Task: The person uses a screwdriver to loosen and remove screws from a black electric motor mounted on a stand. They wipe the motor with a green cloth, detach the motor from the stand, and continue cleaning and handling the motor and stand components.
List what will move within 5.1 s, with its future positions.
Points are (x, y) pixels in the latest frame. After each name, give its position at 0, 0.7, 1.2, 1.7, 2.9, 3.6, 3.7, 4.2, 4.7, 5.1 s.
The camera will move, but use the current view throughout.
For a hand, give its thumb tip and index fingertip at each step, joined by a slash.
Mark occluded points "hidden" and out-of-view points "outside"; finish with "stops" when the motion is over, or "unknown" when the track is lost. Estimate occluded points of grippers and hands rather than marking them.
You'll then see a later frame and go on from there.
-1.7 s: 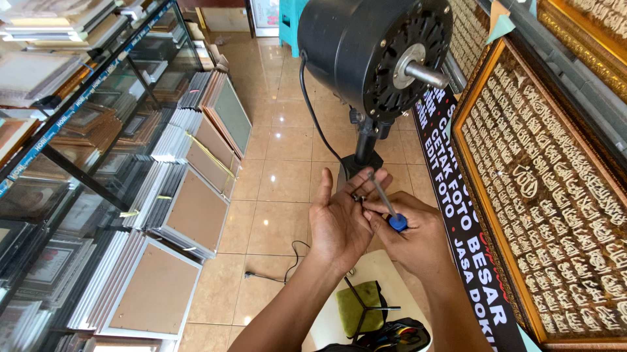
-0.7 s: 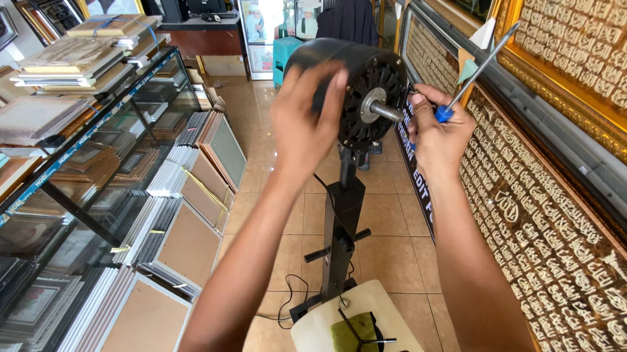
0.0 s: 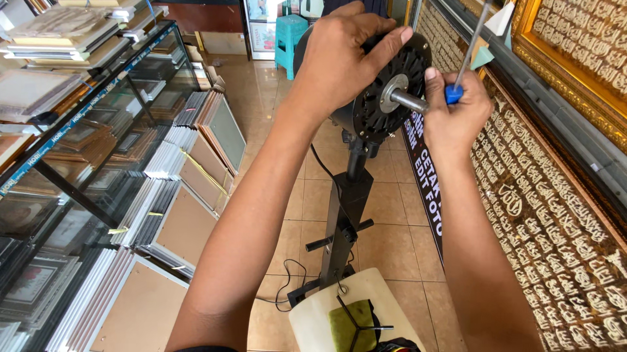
blue-handled screwdriver: (456, 88) (444, 92) (448, 95) (450, 220) (388, 224) (407, 157) (404, 154) (408, 150) (398, 151) (390, 149)
black electric motor: (370, 80) (369, 80) (368, 79) (363, 85) (363, 85) (363, 85) (368, 67) stops
small metal screw: hidden hidden hidden hidden (355, 209) (373, 130) (372, 127) (375, 125) hidden hidden
left hand: (406, 36)/(390, 24) (407, 43)/(391, 30) (409, 41)/(394, 31) (320, 132)/(344, 131) (309, 178)/(363, 173) (343, 48)/(344, 47) (366, 28)/(361, 11) (380, 26)/(372, 15) (380, 31)/(372, 21) (381, 34)/(374, 25)
right hand: (432, 72)/(440, 91) (433, 74)/(438, 100) (438, 75)/(435, 89) (412, 201)/(414, 187) (363, 216)/(363, 205) (374, 137)/(382, 131) (374, 134)/(382, 128) (378, 131)/(382, 128) (373, 130)/(384, 132) (373, 127)/(383, 141)

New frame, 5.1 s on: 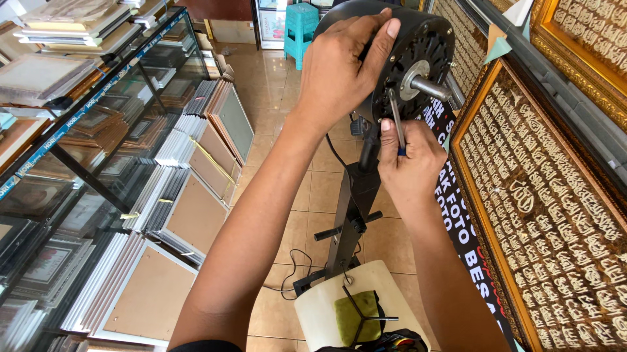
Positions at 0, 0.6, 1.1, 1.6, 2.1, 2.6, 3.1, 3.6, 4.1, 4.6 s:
blue-handled screwdriver: (402, 145) (397, 145) (394, 148) (424, 216) (438, 232) (441, 216) (447, 202) (439, 195) (443, 194) (432, 197)
black electric motor: (385, 62) (387, 61) (388, 61) (355, 72) stops
small metal screw: hidden hidden hidden hidden (376, 140) (372, 137) (368, 137) (364, 134) (365, 136) (360, 136)
left hand: (394, 26)/(386, 17) (393, 29)/(386, 16) (392, 29)/(386, 19) (374, 123)/(373, 123) (401, 172)/(409, 183) (395, 159)/(412, 168) (397, 154)/(411, 163) (399, 154)/(404, 164) (405, 166)/(419, 166) (396, 162)/(406, 167)
right hand: (385, 122)/(395, 136) (389, 123)/(391, 140) (390, 125)/(397, 132) (414, 212)/(426, 206) (453, 274)/(474, 246) (463, 258)/(478, 252) (497, 242)/(523, 239) (495, 240)/(514, 244) (503, 244)/(503, 243) (477, 236)/(491, 242)

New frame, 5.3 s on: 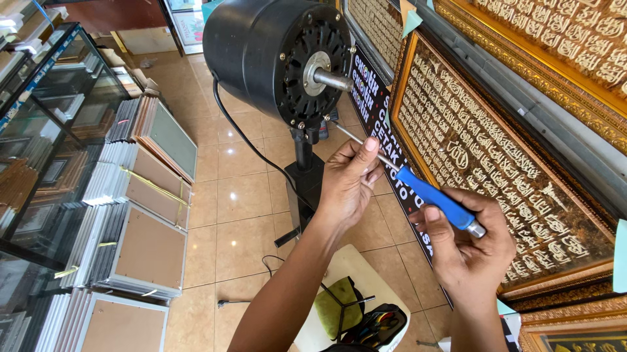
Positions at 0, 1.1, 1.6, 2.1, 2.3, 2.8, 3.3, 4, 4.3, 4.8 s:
blue-handled screwdriver: (403, 174) (405, 168) (410, 166) (438, 114) (436, 107) (441, 105) (433, 99) (446, 92) (451, 99) (454, 99)
black electric motor: (278, 60) (278, 60) (278, 60) (278, 60) (278, 60) (278, 60) (278, 60) (261, 76) (273, 68) (280, 60)
small metal screw: (352, 50) (352, 50) (352, 50) (352, 50) (353, 53) (350, 50) (341, 60) (347, 60) (352, 61) (356, 56)
left hand: (369, 141)/(367, 155) (366, 142)/(379, 144) (369, 149)/(383, 147) (399, 90)/(416, 81) (394, 86)/(413, 78) (396, 88)/(415, 80) (387, 83)/(398, 79) (328, 105)/(353, 85) (321, 100)/(345, 90) (322, 91)/(346, 87)
right hand: (432, 208)/(446, 196) (453, 210)/(468, 206) (466, 188)/(469, 204) (477, 149)/(495, 152) (476, 140)/(494, 141) (485, 142)/(506, 137) (483, 122)/(512, 109) (504, 112)/(522, 104) (510, 120)/(530, 111) (510, 121)/(533, 114)

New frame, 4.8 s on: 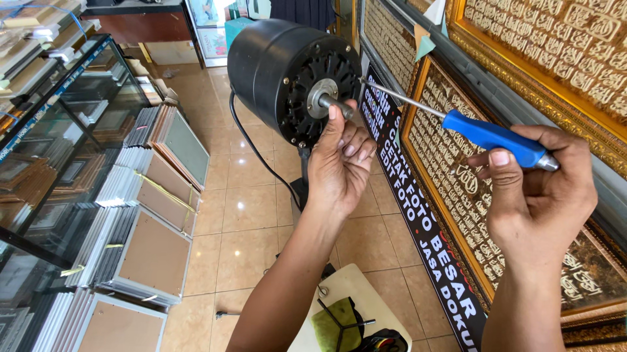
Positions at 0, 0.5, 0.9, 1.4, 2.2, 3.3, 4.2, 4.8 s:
blue-handled screwdriver: (451, 120) (449, 120) (457, 120) (453, 122) (452, 113) (451, 118) (441, 155) (381, 262)
black electric motor: (294, 81) (295, 85) (297, 81) (299, 83) (299, 86) (304, 84) (314, 101) (314, 101)
small metal screw: (362, 79) (365, 83) (366, 80) (368, 82) (368, 83) (369, 84) (377, 83) (377, 83)
left hand: (328, 111)/(350, 107) (333, 105)/(344, 118) (334, 103)/(341, 121) (336, 104)/(342, 124) (338, 105)/(337, 127) (339, 104)/(353, 120) (267, 126)/(278, 103) (346, 231)/(354, 199)
right hand: (503, 142)/(524, 136) (499, 144)/(520, 137) (506, 142)/(529, 137) (506, 147)/(523, 148) (508, 126)/(532, 126) (508, 126)/(521, 130) (505, 181)/(546, 168) (352, 254)/(358, 240)

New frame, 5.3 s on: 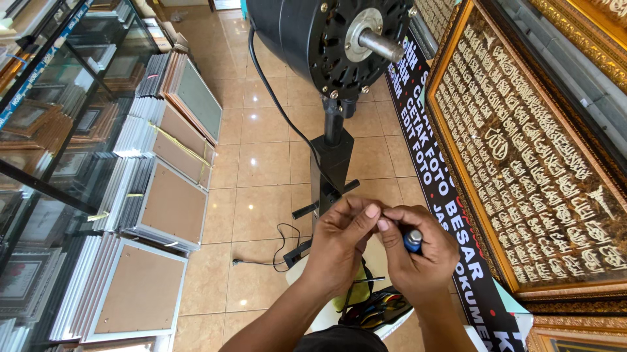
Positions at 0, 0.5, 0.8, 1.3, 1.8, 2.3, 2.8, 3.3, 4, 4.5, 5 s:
blue-handled screwdriver: (412, 241) (401, 231) (393, 234) (381, 239) (391, 238) (405, 234) (397, 241) (388, 251) (384, 212) (381, 190) (454, 176)
small metal screw: (380, 214) (369, 213) hidden hidden hidden (381, 215) (362, 220) (353, 227) (347, 196) (350, 173) (344, 98)
left hand: (368, 205)/(378, 202) (329, 174)/(373, 167) (336, 189)/(363, 170) (336, 206)/(353, 173) (340, 204)/(362, 185) (369, 213)/(378, 215) (355, 217)/(355, 215) (348, 229)/(346, 224) (337, 198)/(345, 194) (335, 166)/(347, 165) (330, 92)/(342, 97)
right hand: (381, 218)/(387, 212) (375, 221)/(377, 213) (369, 224)/(371, 210) (364, 234)/(366, 217) (369, 227)/(367, 225) (384, 216)/(385, 214) (366, 228)/(366, 220) (355, 234)/(355, 221) (352, 201)/(354, 188) (351, 181)/(355, 156) (519, 122)/(519, 91)

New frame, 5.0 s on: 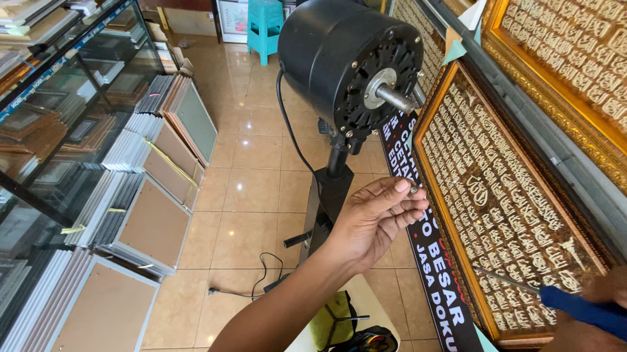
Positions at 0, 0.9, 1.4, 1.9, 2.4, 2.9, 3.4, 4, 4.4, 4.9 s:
blue-handled screwdriver: (549, 295) (574, 130) (543, 103) (537, 103) (533, 100) (510, 92) (514, 84) (504, 82) (485, 85) (478, 87)
small metal screw: (413, 189) (422, 45) (404, 39) (408, 44) (407, 47) (400, 37) (403, 30) (392, 32) (387, 29) (384, 28)
left hand: (401, 182)/(410, 187) (409, 48)/(426, 44) (391, 45)/(409, 38) (394, 50)/(411, 44) (393, 49)/(411, 47) (395, 60)/(408, 44) (411, 52)/(430, 42) (424, 51)/(448, 41) (419, 44)/(440, 44) (426, 54)/(451, 63)
right hand: (622, 257)/(621, 228) outside outside outside outside (612, 144)/(626, 124) (626, 136)/(616, 116) (596, 103)/(620, 94) (566, 131)/(578, 150) (554, 117)/(573, 143)

